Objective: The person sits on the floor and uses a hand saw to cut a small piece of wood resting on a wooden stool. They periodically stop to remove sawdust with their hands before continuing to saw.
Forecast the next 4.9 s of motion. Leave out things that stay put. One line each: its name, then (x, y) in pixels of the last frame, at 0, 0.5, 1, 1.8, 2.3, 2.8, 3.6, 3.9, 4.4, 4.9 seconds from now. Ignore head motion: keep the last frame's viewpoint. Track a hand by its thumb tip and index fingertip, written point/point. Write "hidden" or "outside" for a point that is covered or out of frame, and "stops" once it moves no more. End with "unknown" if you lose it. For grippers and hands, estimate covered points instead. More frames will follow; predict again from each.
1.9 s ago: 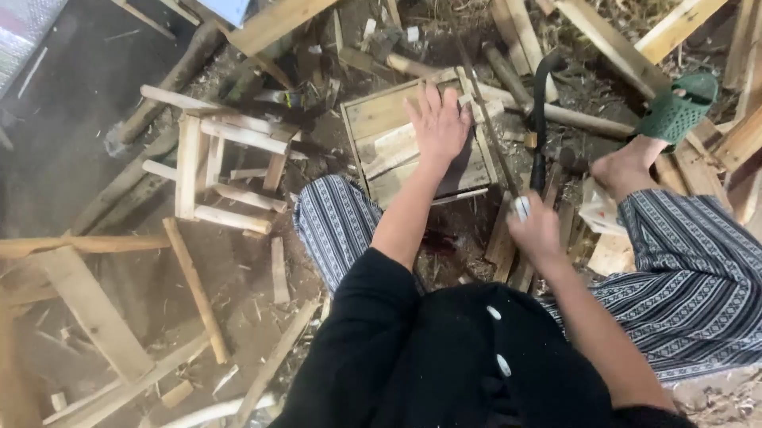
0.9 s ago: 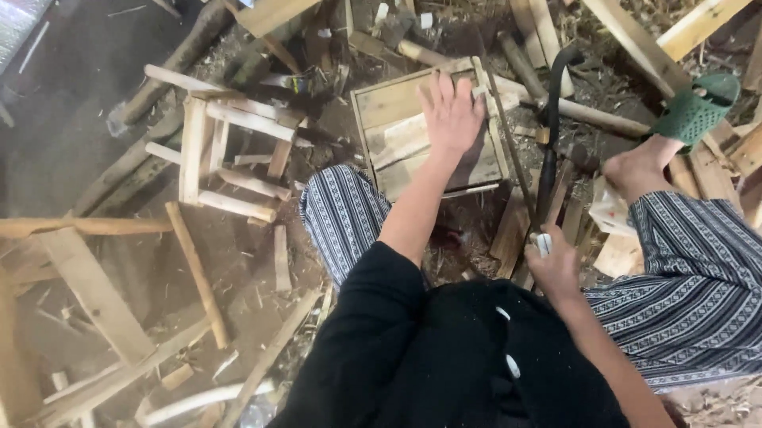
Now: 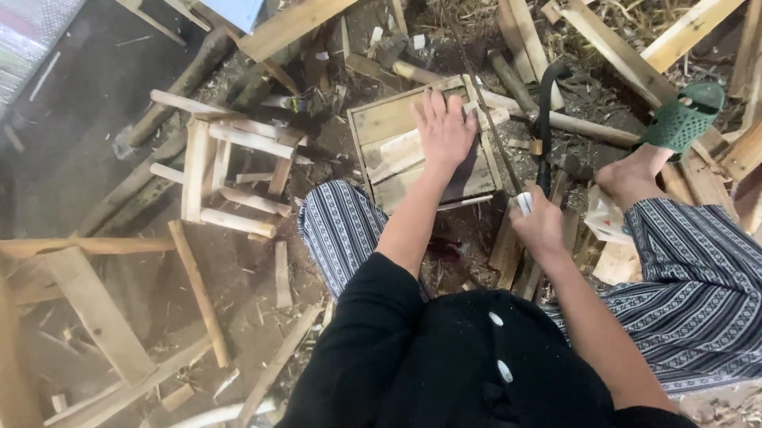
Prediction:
hand saw: (494, 133) (499, 142) (498, 143) (497, 99) (598, 144) (585, 133) (607, 173) stops
short pale wooden slat: (412, 147) (411, 149) (411, 149) (410, 152) (420, 148) (417, 153) (492, 180) (490, 185) (497, 197) (489, 188)
left hand: (475, 114)/(455, 110) (478, 117)/(460, 111) (479, 120)/(460, 114) (475, 119)/(456, 115) (481, 138)/(465, 110) (484, 142)/(473, 119) (507, 190)/(487, 175) (506, 192)/(486, 186) (510, 205)/(494, 195) (509, 198)/(489, 176)
right hand: (507, 205)/(520, 193) (510, 207)/(523, 198) (525, 223)/(526, 218) (505, 198)/(519, 187) (560, 200)/(583, 184) (544, 213)/(578, 191) (543, 152)/(519, 170) (532, 146)/(516, 168) (501, 165)/(506, 162) (507, 178)/(520, 150)

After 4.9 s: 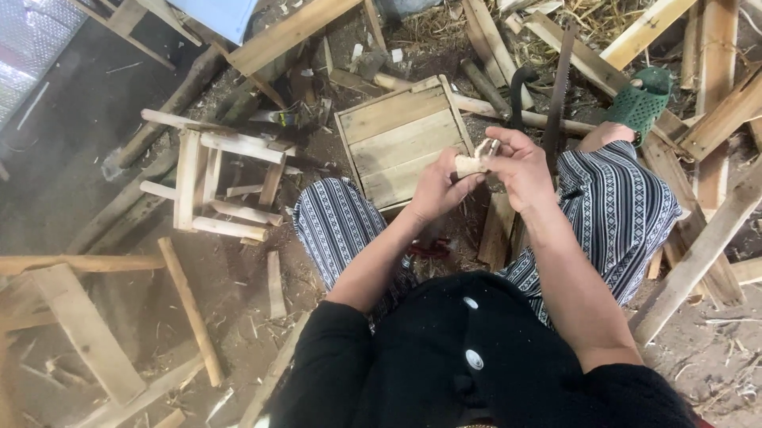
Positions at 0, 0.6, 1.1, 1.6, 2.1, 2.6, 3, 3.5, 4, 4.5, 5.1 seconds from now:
short pale wooden slat: (464, 170) (447, 214) (453, 207) (448, 218) (441, 218) (442, 214) (425, 202) (446, 209) (451, 221) (449, 226) (447, 226)
left hand: (484, 178)/(464, 160) (485, 176)/(466, 163) (486, 171)/(470, 156) (500, 195)/(500, 166) (479, 179)/(475, 156) (490, 179)/(472, 156) (444, 143)/(433, 133) (478, 183)/(470, 171) (488, 197)/(482, 186) (489, 203)/(481, 197) (483, 205)/(478, 195)
right hand: (480, 159)/(489, 133) (492, 157)/(498, 146) (492, 153)/(489, 162) (491, 155)/(491, 171) (487, 164)/(490, 163) (490, 157)/(484, 175) (489, 179)/(488, 189) (492, 176)/(492, 154) (487, 181)/(489, 170) (493, 172)/(493, 176) (502, 172)/(494, 178)

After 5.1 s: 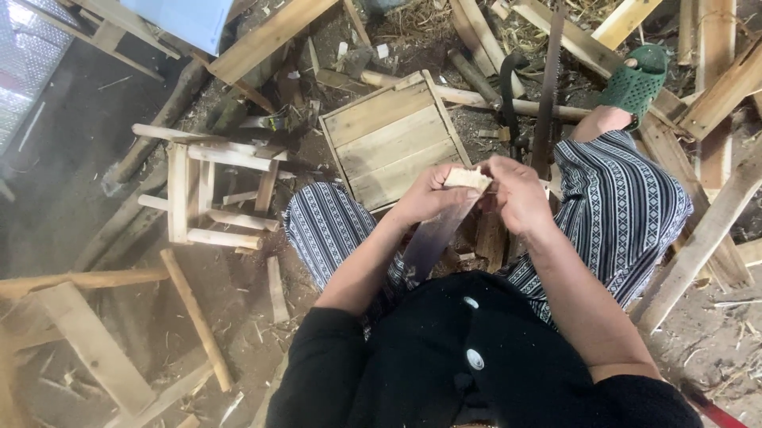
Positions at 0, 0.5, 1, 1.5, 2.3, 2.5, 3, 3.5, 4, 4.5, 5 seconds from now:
short pale wooden slat: (443, 221) (447, 216) (414, 157) (400, 151) (382, 180) (372, 184) (367, 204) (371, 132) (394, 95) (402, 86) (403, 83)
black curved billhook knife: (511, 117) (511, 117) (511, 117) (511, 117) (522, 120) (511, 118) (491, 136) (545, 71) (521, 45) (520, 15) (515, 14)
left hand: (476, 198)/(470, 188) (475, 192)/(478, 191) (425, 123)/(428, 123) (405, 115)/(403, 115) (381, 137)/(385, 135) (379, 152)/(381, 146) (385, 179)/(385, 170) (374, 142)/(369, 140) (392, 102)/(393, 87) (399, 93)/(398, 86) (399, 92)/(398, 85)
right hand: (497, 162)/(489, 169) (480, 167)/(486, 157) (511, 190)/(509, 178) (498, 185)/(513, 172) (511, 165)/(524, 162) (506, 164)/(510, 161) (488, 167)/(495, 160) (500, 67)/(516, 31) (481, 110)/(493, 85) (470, 120)/(472, 94) (462, 123)/(458, 99)

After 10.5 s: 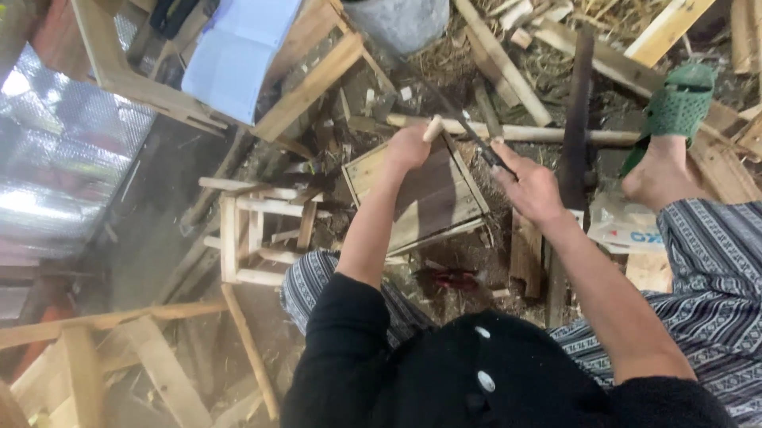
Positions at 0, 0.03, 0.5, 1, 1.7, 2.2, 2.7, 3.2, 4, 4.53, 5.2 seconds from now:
black curved billhook knife: (474, 137) (473, 140) (484, 131) (486, 138) (486, 137) (480, 148) (481, 155) (485, 150) (487, 148) (482, 139) (488, 138)
left hand: (425, 142)/(427, 136) (425, 141)/(426, 135) (426, 146)/(424, 132) (437, 163)/(418, 129) (427, 141)/(427, 127) stops
right hand: (494, 172)/(492, 144) (493, 173)/(492, 146) (499, 170)/(503, 144) (502, 171)/(504, 147) (499, 170)/(503, 147) (493, 176)/(491, 153) (501, 179)/(497, 160) (502, 180)/(497, 158) (504, 181)/(501, 157) (497, 177)/(499, 152) (506, 173)/(508, 148)

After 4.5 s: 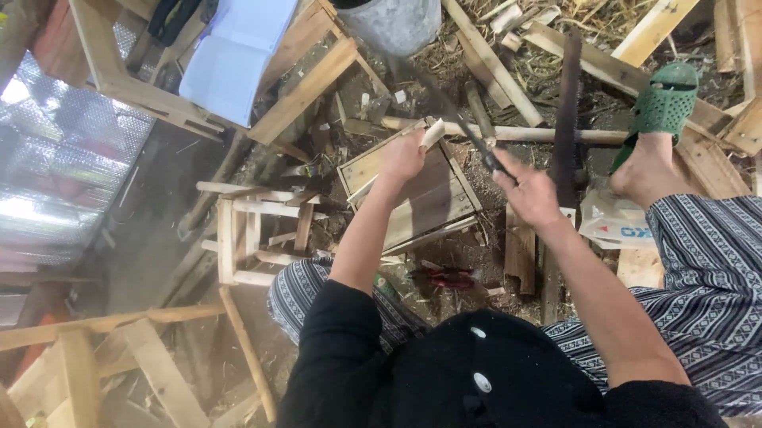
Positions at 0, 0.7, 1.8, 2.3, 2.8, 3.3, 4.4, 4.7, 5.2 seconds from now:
short pale wooden slat: (423, 141) (424, 141) (426, 139) (426, 138) (426, 139) (427, 139) (426, 148) (414, 169) (410, 224)
black curved billhook knife: (476, 140) (483, 140) (482, 157) (484, 142) (482, 149) (482, 159) (517, 158) (517, 154) (498, 117)
left hand: (423, 148)/(422, 138) (424, 146)/(422, 140) (426, 146)/(424, 138) (428, 144)/(424, 138) (428, 144)/(425, 137) (428, 145)/(425, 139) (429, 154)/(427, 144) (434, 162)/(430, 143) (427, 220)/(425, 209)
right hand: (492, 178)/(494, 153) (501, 174)/(503, 149) (495, 182)/(497, 163) (498, 178)/(500, 153) (493, 181)/(493, 157) (504, 184)/(504, 164) (522, 178)/(528, 159) (521, 194)/(535, 185) (493, 147)/(491, 143)

